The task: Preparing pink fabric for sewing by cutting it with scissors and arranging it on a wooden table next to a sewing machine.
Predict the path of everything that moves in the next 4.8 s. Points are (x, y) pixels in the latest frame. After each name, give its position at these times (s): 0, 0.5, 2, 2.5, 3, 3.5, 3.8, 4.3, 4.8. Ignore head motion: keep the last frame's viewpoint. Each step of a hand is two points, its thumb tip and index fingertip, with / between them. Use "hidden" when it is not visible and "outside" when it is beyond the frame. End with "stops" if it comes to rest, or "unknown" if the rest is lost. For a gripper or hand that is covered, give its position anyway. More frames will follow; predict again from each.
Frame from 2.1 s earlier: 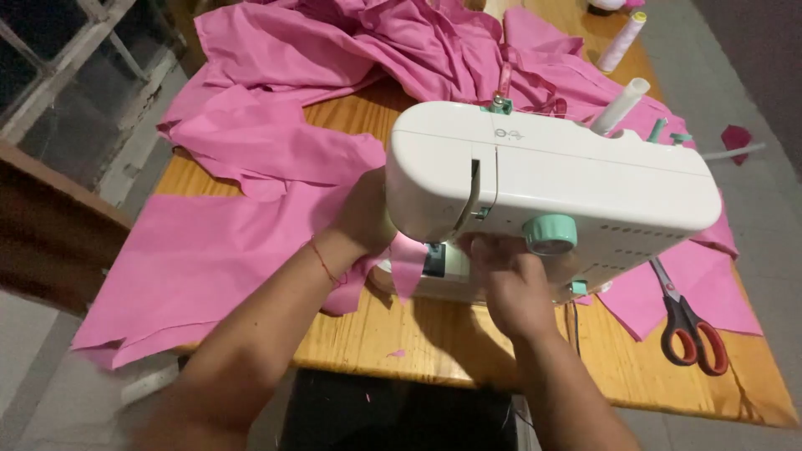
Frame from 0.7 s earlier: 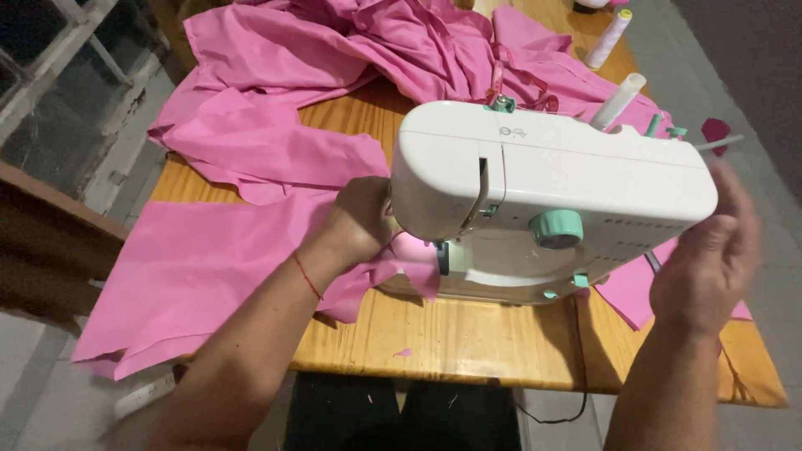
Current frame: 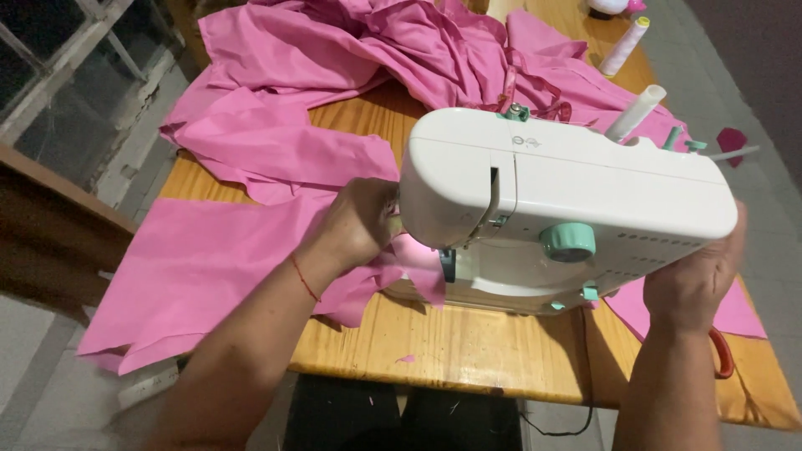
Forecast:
long pink fabric piece: (238, 244) (238, 243) (218, 238) (196, 239) (222, 234) (227, 242) (237, 245) (248, 245) (264, 257)
white and mint sewing machine: (556, 208) (556, 208) (556, 208) (556, 208) (556, 208) (556, 208) (558, 212) (544, 151) (543, 144)
left hand: (407, 217)/(407, 216) (405, 220)/(391, 229) (351, 210)/(348, 213) (360, 259)/(366, 243) (394, 185)/(394, 181) (381, 225)/(391, 222) (377, 256)/(378, 273) (391, 260)/(394, 270) (434, 277)/(437, 275)
right hand: (715, 222)/(698, 187) (723, 231)/(704, 189) (680, 313)/(661, 301) (406, 264)/(403, 265) (419, 244)/(416, 248) (421, 301)/(431, 270) (469, 294)/(468, 272) (448, 247)/(463, 217) (409, 300)/(415, 277)

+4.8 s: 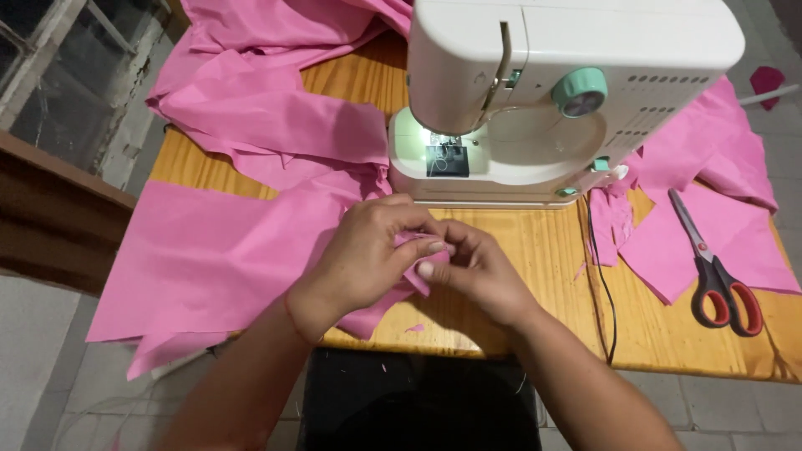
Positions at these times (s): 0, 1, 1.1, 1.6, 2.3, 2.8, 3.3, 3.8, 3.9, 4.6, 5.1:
long pink fabric piece: (257, 232) (326, 228) (329, 230) (310, 246) (329, 237) (332, 225) (352, 207) (337, 216) (332, 224) (331, 227) (327, 237)
black and red scissors: (712, 272) (712, 272) (712, 272) (712, 272) (712, 272) (712, 272) (712, 272) (702, 270) (703, 270) (550, 372) (506, 365)
left hand: (437, 244)/(441, 242) (471, 223)/(459, 232) (454, 231)/(453, 239) (416, 262)/(435, 268) (481, 252)/(489, 238) (475, 240)/(494, 238) (464, 247)/(433, 267) (461, 240)/(459, 252) (461, 245)/(430, 258) (466, 248)/(483, 248) (465, 271)/(478, 251)
right hand: (412, 270)/(418, 245) (503, 252)/(499, 256) (493, 267)/(488, 267) (483, 292)/(478, 291) (521, 258)/(510, 248) (505, 251)/(518, 232) (536, 256)/(562, 205) (695, 299)/(719, 296) (698, 300)/(720, 309) (535, 427)/(522, 412) (488, 437)/(503, 413)

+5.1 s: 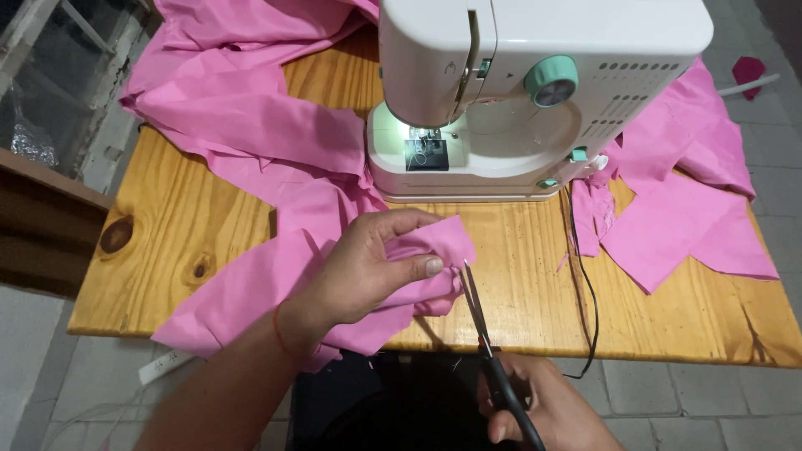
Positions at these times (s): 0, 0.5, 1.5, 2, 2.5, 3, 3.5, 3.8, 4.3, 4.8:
black and red scissors: (490, 358) (472, 341) (469, 334) (531, 249) (566, 249) (540, 322) (499, 370) (495, 364) (483, 348) (485, 344)
left hand: (445, 266)/(457, 245) (445, 257)/(437, 268) (447, 272)/(444, 275) (454, 310)/(467, 239) (436, 284)/(433, 285) (449, 270)/(440, 279) (450, 253)/(404, 249) (454, 269)/(431, 278) (447, 276)/(447, 278) (447, 278)/(402, 269)
right hand: (473, 431)/(489, 407) (449, 401)/(470, 382) (447, 386)/(471, 381) (450, 294)/(468, 271) (474, 276)/(493, 268) (544, 396)/(529, 395) (481, 442)/(503, 422) (480, 443)/(494, 413) (475, 415)/(495, 398) (474, 412)/(496, 399)

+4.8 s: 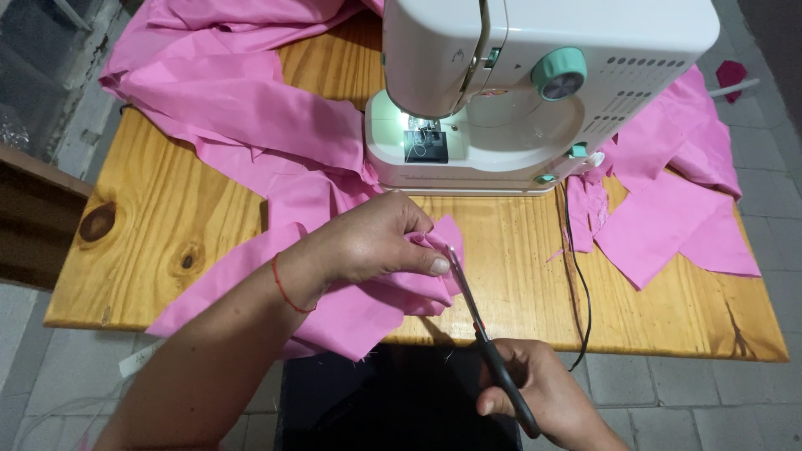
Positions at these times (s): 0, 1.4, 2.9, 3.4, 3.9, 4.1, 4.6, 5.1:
long pink fabric piece: (296, 219) (295, 216) (332, 267) (308, 215) (275, 253) (268, 257) (269, 244) (311, 210)
black and red scissors: (484, 338) (482, 329) (649, 249) stops
left hand: (448, 272)/(405, 262) (450, 281)/(427, 288) (365, 142)/(368, 151) unknown
right hand: (471, 405)/(492, 393) (460, 391)/(486, 380) (484, 296)/(494, 228) (349, 310)/(364, 310) (424, 365)/(400, 345) (396, 359)/(386, 355) (473, 246)/(460, 239) (593, 237)/(588, 228)

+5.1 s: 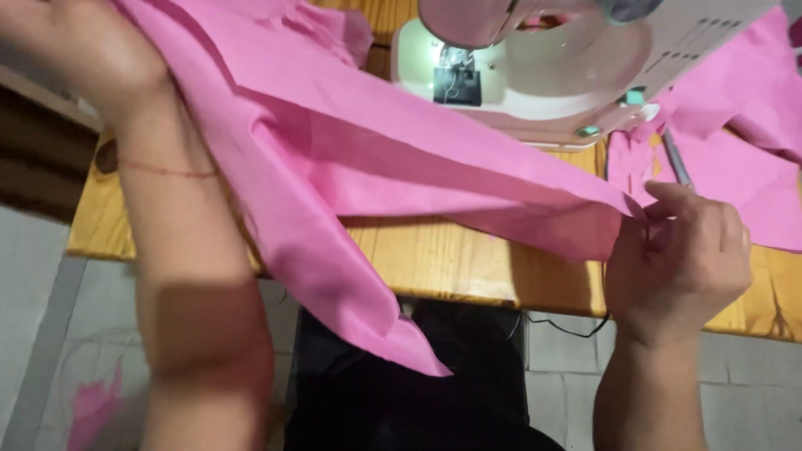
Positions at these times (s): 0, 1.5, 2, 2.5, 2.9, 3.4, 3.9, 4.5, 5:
long pink fabric piece: (332, 157) (322, 147) (350, 152) (345, 151) (357, 149) (379, 255) (419, 237) (375, 228) (371, 238)
right hand: (642, 203)/(638, 193) (558, 226)/(580, 190) (565, 211)/(566, 198) (559, 193)/(565, 187) (690, 190)/(699, 197) (659, 215)/(671, 212) (670, 209)/(677, 208) (616, 215)/(623, 216) (639, 208)/(637, 210)

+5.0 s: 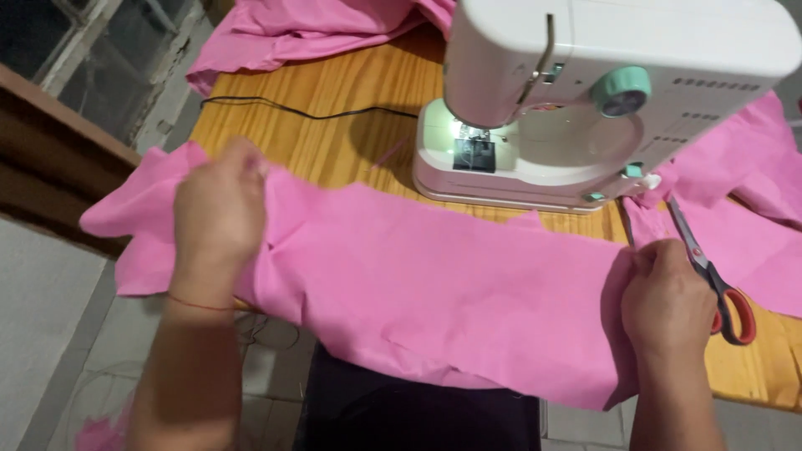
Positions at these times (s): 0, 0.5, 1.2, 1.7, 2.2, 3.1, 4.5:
long pink fabric piece: (395, 276) (410, 253) (412, 254) (374, 258) (363, 246) (379, 232) (366, 236)
left hand: (243, 171)/(250, 180) (259, 148)/(257, 147) (251, 178)/(250, 168) (211, 211)/(209, 204) (535, 243)/(551, 221) (634, 223)/(633, 236) (642, 250)/(650, 249)
right hand: (651, 260)/(650, 262) (716, 247)/(715, 253) (697, 256)/(690, 262) (611, 218)/(618, 219) (613, 252)/(630, 229) (587, 314)/(594, 313) (627, 253)/(644, 239)

